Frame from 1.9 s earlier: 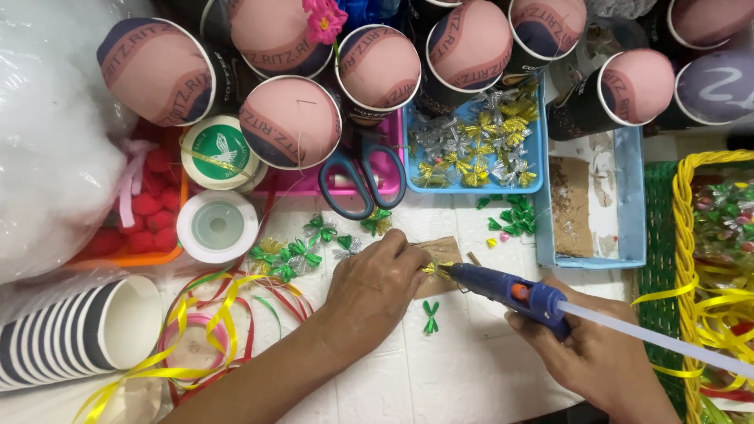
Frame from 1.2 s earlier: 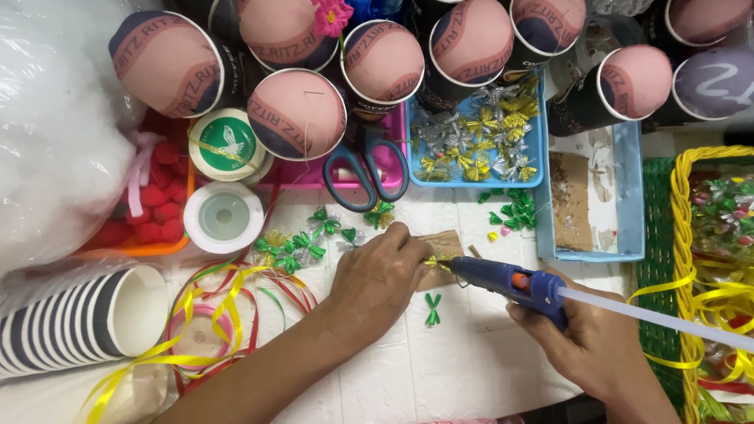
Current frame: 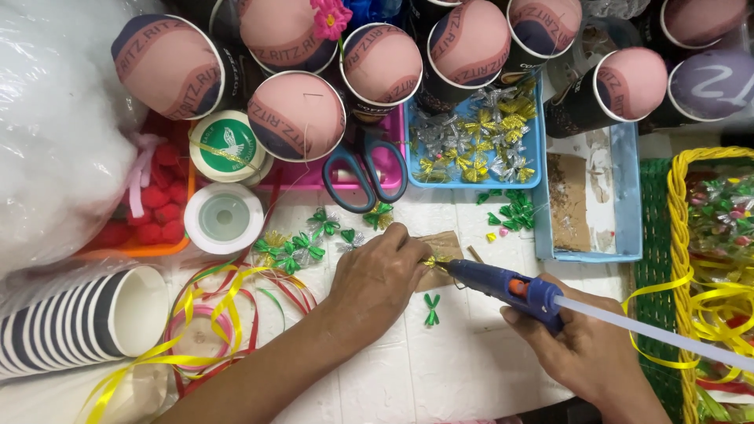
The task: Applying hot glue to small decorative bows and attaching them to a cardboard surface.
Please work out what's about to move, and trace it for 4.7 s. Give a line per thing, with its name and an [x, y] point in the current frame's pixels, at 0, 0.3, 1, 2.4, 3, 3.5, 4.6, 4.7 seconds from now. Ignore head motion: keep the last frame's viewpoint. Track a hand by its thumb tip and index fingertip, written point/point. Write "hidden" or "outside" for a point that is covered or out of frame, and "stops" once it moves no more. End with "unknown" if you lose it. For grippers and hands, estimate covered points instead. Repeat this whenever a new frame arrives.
blue hot glue gun: [516, 291] [515, 291] [537, 296] [648, 219] stops
green ribbon bow: [431, 310] [431, 310] [431, 310] [436, 308] [459, 304] [458, 285] [453, 287] [453, 288]
left hand: [424, 269]/[425, 254] [425, 268]/[425, 254] [424, 269]/[425, 253] [422, 322]/[419, 320] [436, 316]/[442, 321] [447, 295]/[446, 302] [432, 297]/[442, 290] [431, 298]/[440, 291]
right hand: [511, 313]/[528, 318] [513, 314]/[527, 313] [534, 320]/[542, 306] [656, 291]/[653, 274] [500, 310]/[481, 296] [465, 300]/[453, 290] [456, 291]/[457, 304] [455, 293]/[463, 308]

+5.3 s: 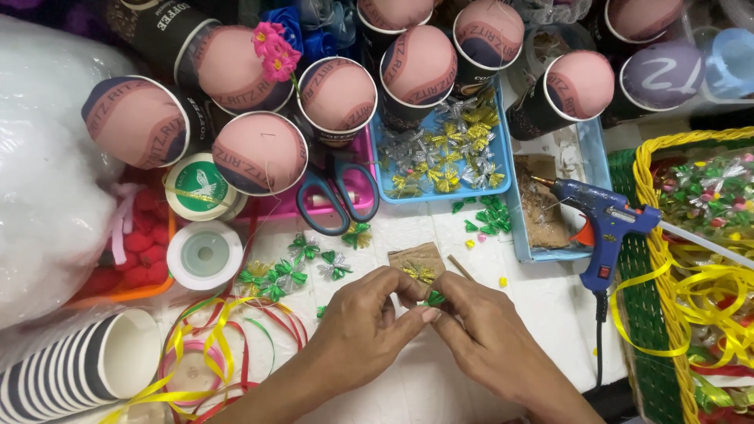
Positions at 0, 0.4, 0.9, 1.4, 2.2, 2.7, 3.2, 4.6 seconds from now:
green ribbon bow: [434, 300] [426, 292] [424, 293] [421, 291] [422, 298] [417, 291] [418, 296] [428, 283]
left hand: [430, 310]/[417, 305] [414, 296]/[414, 303] [416, 297]/[414, 297] [415, 291]/[414, 295] [415, 299]/[414, 303] [410, 287]/[412, 293] stops
right hand: [428, 306]/[445, 322] [437, 302]/[440, 306] [436, 295]/[435, 302] [435, 292]/[433, 298] [435, 296]/[434, 304] [430, 299]/[433, 311] [431, 285]/[430, 289] [442, 280]/[441, 288]

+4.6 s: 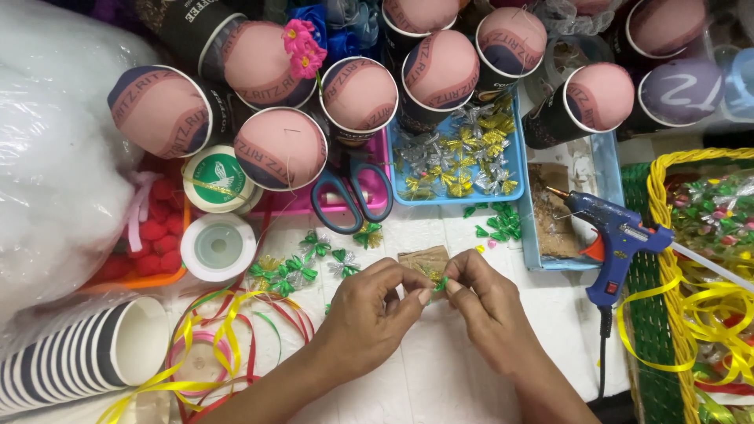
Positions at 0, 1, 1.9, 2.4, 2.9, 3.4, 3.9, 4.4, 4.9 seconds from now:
left hand: [424, 293]/[430, 293] [413, 286]/[414, 289] [416, 286]/[413, 293] [411, 291]/[412, 285] [420, 294]/[413, 297] [420, 293]/[418, 291] [415, 295]/[416, 296] [415, 291]/[412, 297] [415, 289]/[409, 295]
right hand: [453, 283]/[451, 291] [434, 290]/[437, 300] [440, 289]/[450, 303] [444, 282]/[445, 291] [450, 280]/[450, 287] [455, 280]/[448, 282] [452, 276]/[452, 277] [446, 272]/[449, 271] [446, 270]/[448, 270]

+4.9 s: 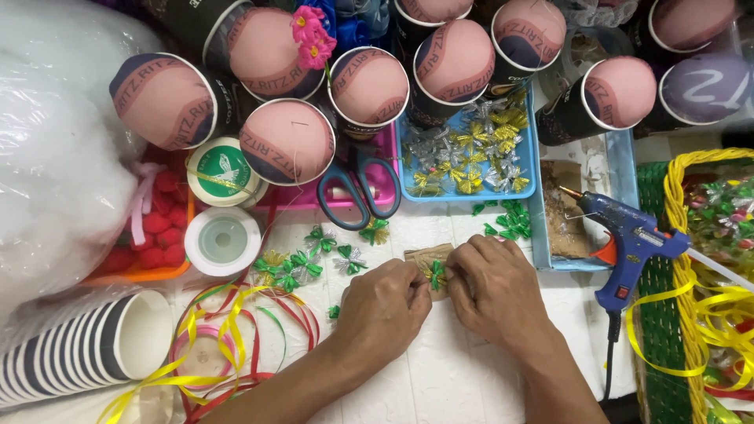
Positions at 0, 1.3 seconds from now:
right hand: [453, 269]/[455, 268] [474, 281]/[464, 285]

